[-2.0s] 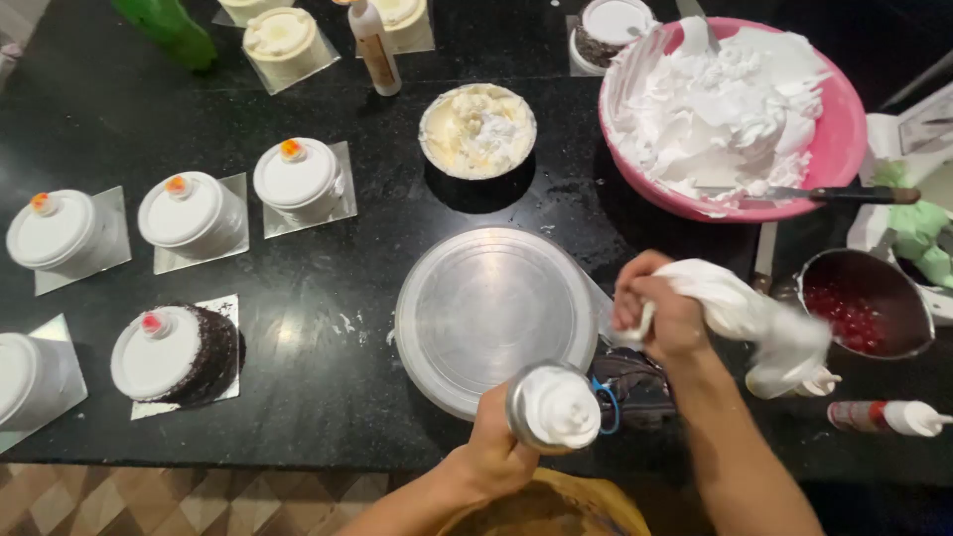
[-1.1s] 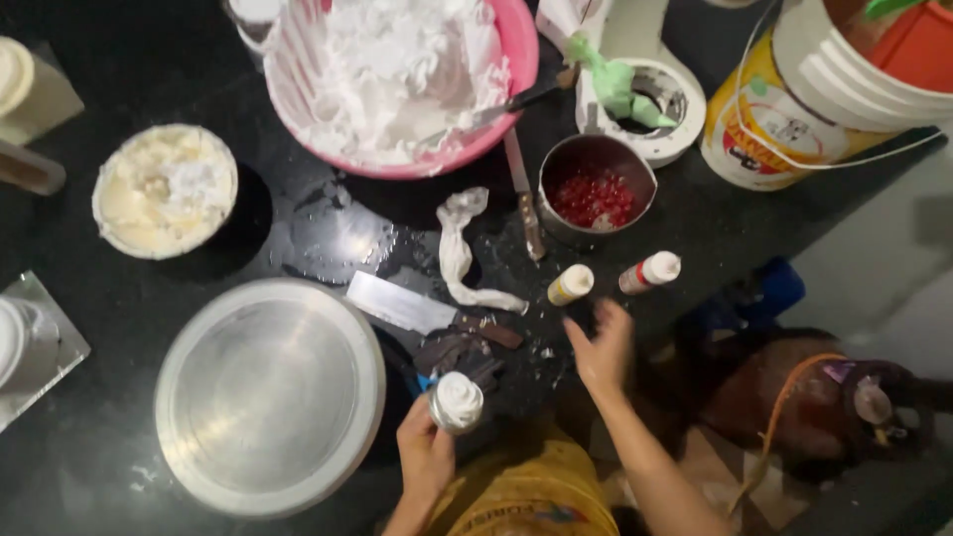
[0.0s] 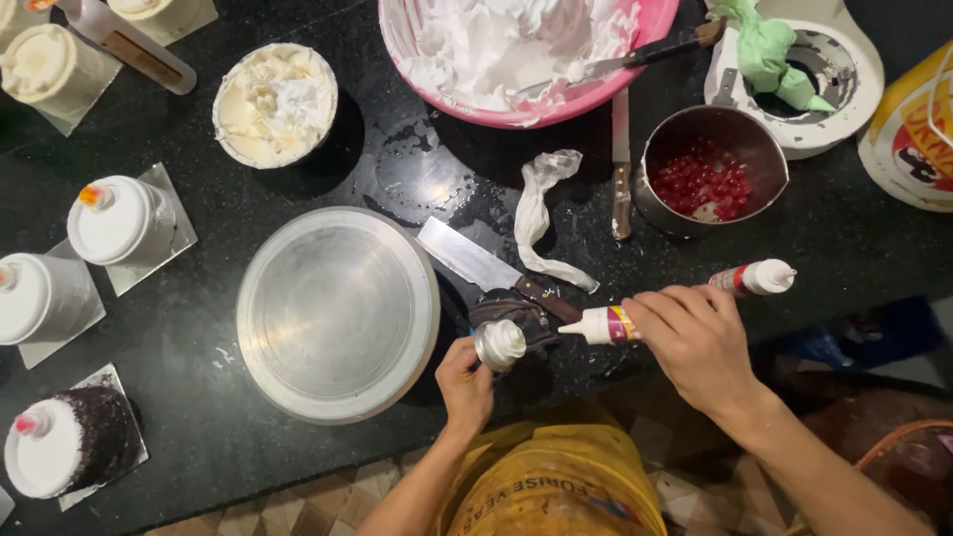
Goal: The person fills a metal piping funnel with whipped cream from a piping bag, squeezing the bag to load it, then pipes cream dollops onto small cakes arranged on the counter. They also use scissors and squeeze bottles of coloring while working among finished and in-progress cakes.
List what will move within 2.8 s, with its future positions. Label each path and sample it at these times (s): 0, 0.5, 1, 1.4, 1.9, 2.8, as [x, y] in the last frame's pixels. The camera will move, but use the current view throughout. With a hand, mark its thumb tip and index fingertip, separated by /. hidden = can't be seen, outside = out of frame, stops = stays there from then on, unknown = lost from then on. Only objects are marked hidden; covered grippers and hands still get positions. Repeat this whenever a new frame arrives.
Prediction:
metal flower nail (piping funnel): [497, 345] [501, 346] [509, 345] [508, 358] [382, 374] [269, 358]
yellow coloring squeeze bottle: [618, 325] [619, 319] [613, 307] [624, 274] [632, 241] [632, 241]
blue-handled scissors: [469, 349] [469, 349] [469, 349] [469, 349] [469, 349] [541, 338]
cream rose, tinted yellow: [505, 341] [508, 342] [518, 343] [516, 354] [387, 358] [348, 315]
left hand: [492, 353]/[492, 341] [493, 354]/[491, 342] [498, 353]/[499, 340] [505, 365]/[506, 353] [390, 366]/[375, 349] [270, 354]/[264, 340]
right hand: [645, 330]/[633, 309] [653, 322]/[637, 301] [647, 309]/[628, 286] [623, 292]/[637, 256] [544, 328]/[553, 315] [560, 370]/[561, 326]

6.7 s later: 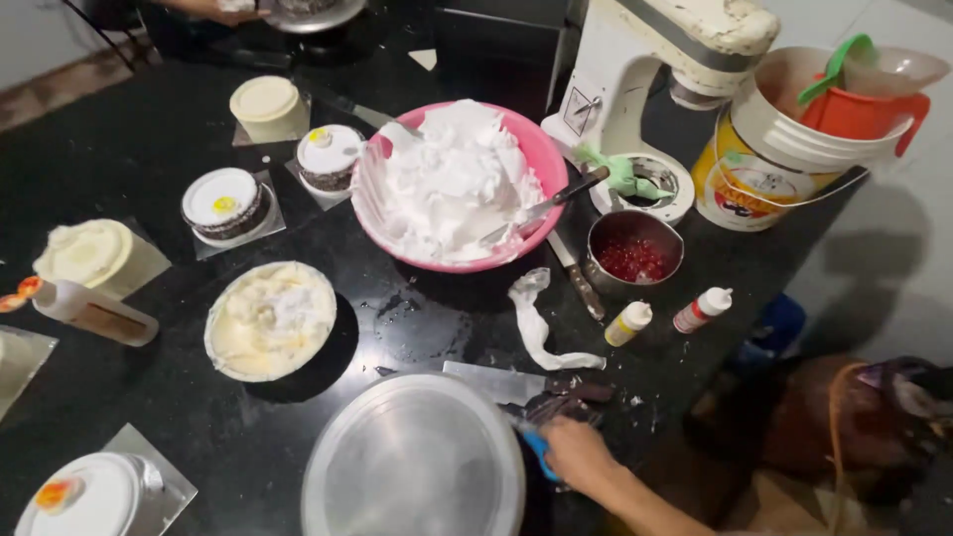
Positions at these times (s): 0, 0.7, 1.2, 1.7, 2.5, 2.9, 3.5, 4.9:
metal flower nail (piping funnel): hidden [555, 417] [610, 384] outside outside outside outside outside
white piping bag: [532, 328] [514, 365] [548, 366] [618, 377] [707, 468] [721, 471] [739, 525] outside
blue-handled scissors: [533, 441] [572, 509] stops
right hand: [547, 445]/[539, 421] [530, 456]/[515, 425] [572, 475]/[543, 471] [620, 357]/[591, 369] [702, 501]/outside [721, 481]/[725, 532] [799, 505]/outside outside

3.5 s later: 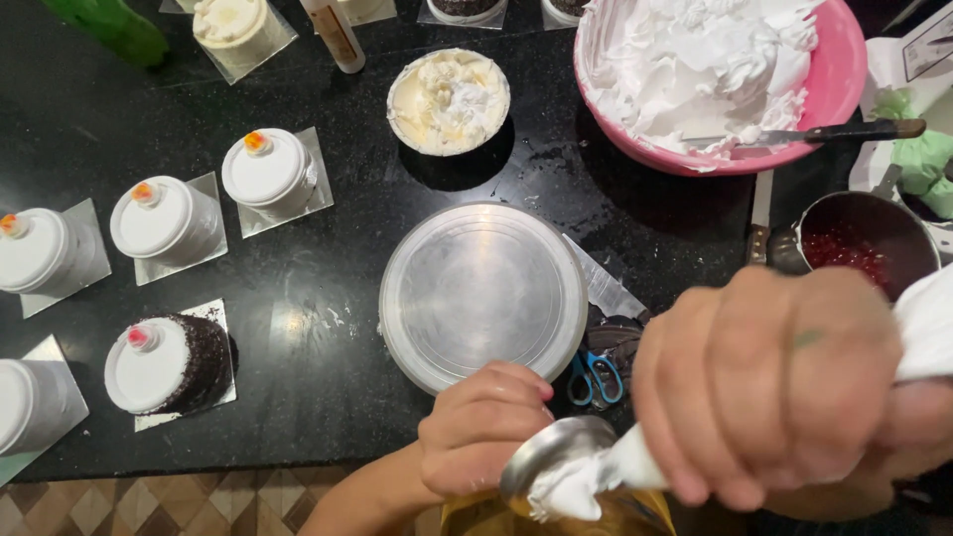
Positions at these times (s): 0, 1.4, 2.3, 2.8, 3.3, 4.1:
metal flower nail (piping funnel): [557, 462] [552, 451] [545, 432] [538, 408] [514, 376] [521, 366]
white piping bag: [804, 402] [697, 464] [634, 453] [708, 417] [708, 410] [745, 394]
cream rose, tinted pink: hidden [563, 463] [548, 444] [536, 406] [511, 364] [521, 345]
left hand: [540, 480]/[540, 445] [569, 473]/[549, 435] [566, 448]/[553, 414] [568, 428]/[563, 388] [540, 380]/[536, 361] [534, 361]/[544, 351]
right hand: [928, 390]/[832, 461] [916, 485]/[884, 491] [868, 512]/[837, 512] [905, 401]/[808, 430] [932, 403]/[818, 431] [793, 404]/[727, 413]

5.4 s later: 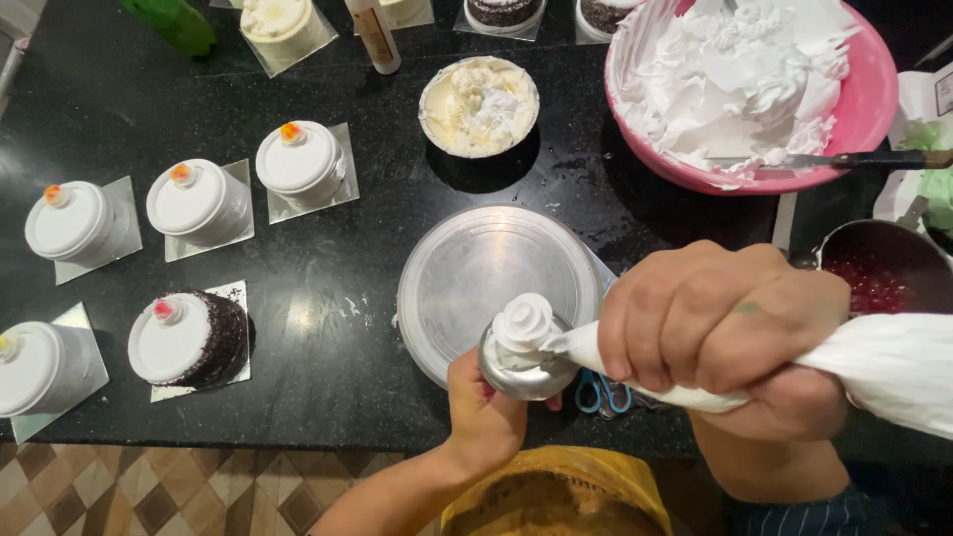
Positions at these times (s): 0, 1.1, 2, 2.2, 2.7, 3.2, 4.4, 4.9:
metal flower nail (piping funnel): [529, 354] [517, 341] [521, 334] [521, 329] [518, 327] [596, 403] [652, 404] [656, 399]
white piping bag: [774, 369] [772, 390] [772, 342] [771, 328] [742, 301] [652, 261] [660, 288] [660, 288]
red coloring squeeze bottle: hidden hidden [903, 403] [903, 403] [903, 403] [903, 403] outside outside
cream rose, tinted pink: [526, 320] [509, 314] [519, 301] [518, 296] [512, 297] [605, 407] [662, 402] [667, 397]
left hand: [537, 359]/[552, 353] [520, 333]/[527, 322] [518, 331]/[534, 334] [517, 331]/[536, 333] [512, 331]/[532, 337] [589, 407]/[598, 400] [638, 410]/[648, 398] [649, 403]/[652, 389]
right hand: [794, 384]/[723, 393] [791, 428]/[702, 416] [752, 357]/[699, 368] [721, 335]/[693, 354] [706, 308]/[682, 329] [660, 302]/[684, 285] [881, 443]/[879, 419] [889, 439]/[888, 415]

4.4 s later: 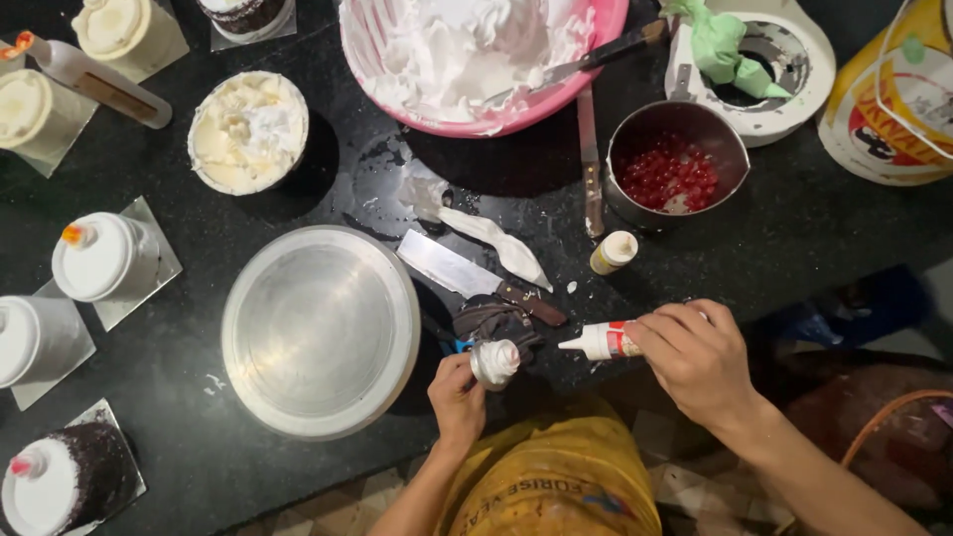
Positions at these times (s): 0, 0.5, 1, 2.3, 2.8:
metal flower nail (piping funnel): [493, 365] [491, 361] [507, 354] [186, 472] [93, 458]
red coloring squeeze bottle: [618, 341] [616, 334] [603, 330] hidden [672, 248]
blue-handled scissors: [462, 345] [462, 345] hidden [533, 321] [382, 370]
cream rose, tinted pink: [502, 359] [501, 356] [528, 348] [370, 366] [317, 351]
left hand: [485, 374]/[485, 361] [487, 366]/[483, 354] [494, 369]/[492, 355] [188, 470]/[176, 464] [91, 455]/[90, 442]
right hand: [642, 344]/[629, 326] [641, 341]/[631, 322] [644, 329]/[646, 312] [544, 334]/[536, 296] [434, 398]/[386, 362]

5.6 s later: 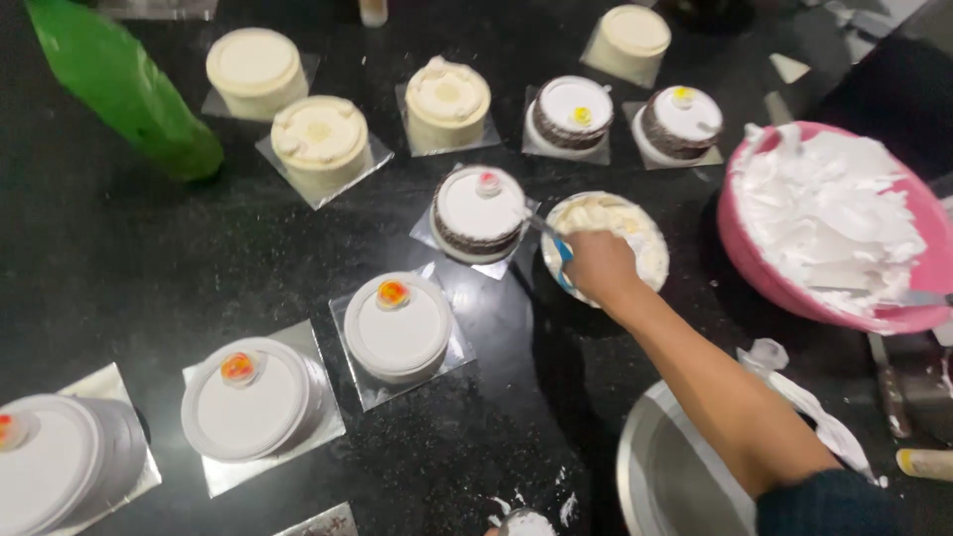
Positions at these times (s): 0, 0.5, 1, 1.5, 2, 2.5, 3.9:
white piping bag: [797, 402] [797, 402] [776, 382] [786, 389] [893, 440] outside outside
blue-handled scissors: [557, 244] outside outside outside outside hidden hidden
right hand: [572, 266]/[568, 249] outside [861, 424]/[892, 396] [847, 452]/[822, 420] outside outside outside

